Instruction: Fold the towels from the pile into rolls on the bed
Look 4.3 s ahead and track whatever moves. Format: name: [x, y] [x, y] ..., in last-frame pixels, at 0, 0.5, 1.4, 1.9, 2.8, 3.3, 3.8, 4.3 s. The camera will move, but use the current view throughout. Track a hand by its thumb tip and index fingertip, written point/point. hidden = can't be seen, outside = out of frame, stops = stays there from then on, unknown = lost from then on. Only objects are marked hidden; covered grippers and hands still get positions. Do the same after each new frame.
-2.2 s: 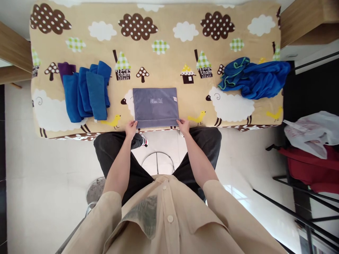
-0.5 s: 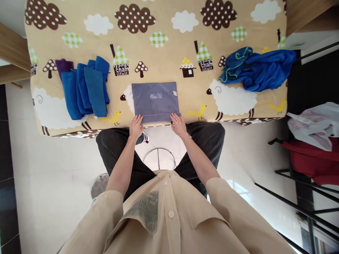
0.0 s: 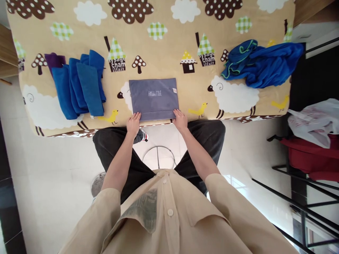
left hand: [138, 122]/[142, 113] [138, 122]/[142, 118] [135, 112]/[134, 113] [134, 116]/[134, 117] [145, 122]/[147, 113] [138, 120]/[142, 111] [137, 124]/[143, 115] [136, 116]/[135, 112]
right hand: [176, 119]/[172, 111] [178, 118]/[173, 115] [175, 108]/[177, 110] [176, 110]/[178, 111] [170, 115]/[166, 111] [175, 117]/[168, 110] [177, 119]/[169, 112] [175, 112]/[175, 109]

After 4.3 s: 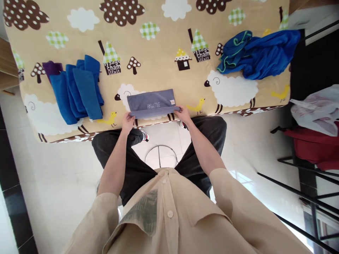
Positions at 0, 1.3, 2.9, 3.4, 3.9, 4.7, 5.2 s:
grey towel with white lettering: [152, 104] [152, 105] [152, 100] [152, 104] [152, 104] [152, 106] [133, 95]
right hand: [173, 110]/[173, 107] [172, 104]/[176, 105] [170, 97]/[171, 98] [170, 98]/[173, 103] [163, 108]/[161, 99] [173, 106]/[165, 98] [156, 109]/[155, 105]

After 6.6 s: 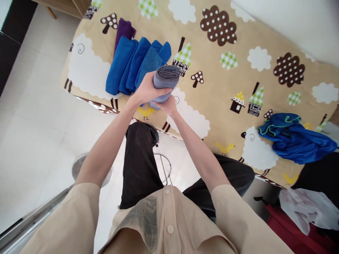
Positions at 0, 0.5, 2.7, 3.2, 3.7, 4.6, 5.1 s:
grey towel with white lettering: [164, 86] [166, 81] [164, 64] stops
blue towel with green trim: [279, 124] [279, 124] [285, 120] [239, 124] [221, 155] [216, 204] [254, 202]
left hand: [172, 93]/[170, 79] [169, 90]/[155, 44] unknown
right hand: [153, 102]/[158, 97] [156, 106]/[171, 86] [263, 124]/[260, 123] [191, 142]/[193, 145] [196, 193]/[196, 189] outside outside

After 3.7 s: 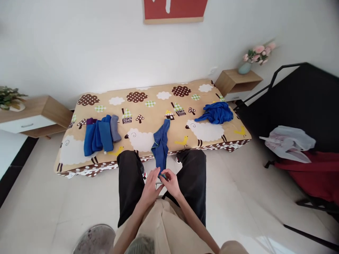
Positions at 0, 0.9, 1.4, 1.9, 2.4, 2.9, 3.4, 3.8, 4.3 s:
blue towel with green trim: [161, 145] [173, 177] [175, 157] [158, 142] [160, 137] [160, 134] [158, 113] [158, 104] [158, 125]
left hand: [160, 183]/[161, 171] [145, 176]/[149, 172] [130, 153]/[125, 152] [109, 133]/[106, 135] [96, 123]/[99, 125] [109, 122]/[106, 123] [113, 98]/[112, 99] [112, 109]/[114, 109] [127, 143]/[130, 145]
right hand: [159, 177]/[160, 175] [206, 169]/[206, 169] [233, 135]/[232, 131] [224, 116]/[226, 116] [222, 118]/[224, 119] [217, 119]/[216, 120] [203, 94]/[204, 92] [200, 105]/[200, 103] [190, 137]/[189, 137]

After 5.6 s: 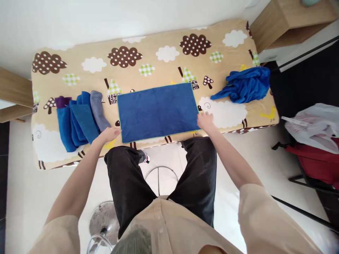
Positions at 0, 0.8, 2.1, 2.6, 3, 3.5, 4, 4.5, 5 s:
left hand: [119, 132]/[121, 133] [148, 134]/[148, 125] [136, 132]/[131, 123] [136, 132]/[131, 124] [137, 132]/[131, 124] [137, 133]/[131, 125] [136, 132]/[130, 124] [138, 129]/[133, 122] [140, 112]/[136, 105]
right hand: [196, 121]/[196, 117] [184, 117]/[186, 110] [165, 120]/[166, 113] [183, 99]/[185, 93] [172, 97]/[174, 89] [186, 87]/[190, 81] [171, 129]/[175, 123] stops

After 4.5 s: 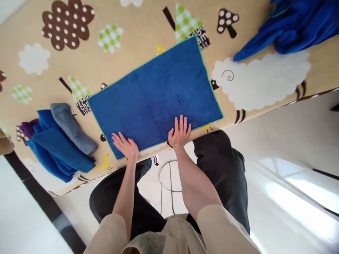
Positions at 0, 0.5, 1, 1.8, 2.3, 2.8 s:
left hand: [130, 138]/[121, 131] [124, 115]/[116, 107] [149, 106]/[148, 94] [105, 141]/[97, 135] [125, 186]/[121, 176] [131, 194]/[127, 184]
right hand: [172, 129]/[175, 117] [172, 130]/[175, 118] [172, 130]/[175, 118] [172, 129]/[175, 118] [177, 145]/[181, 133] [162, 188]/[158, 188]

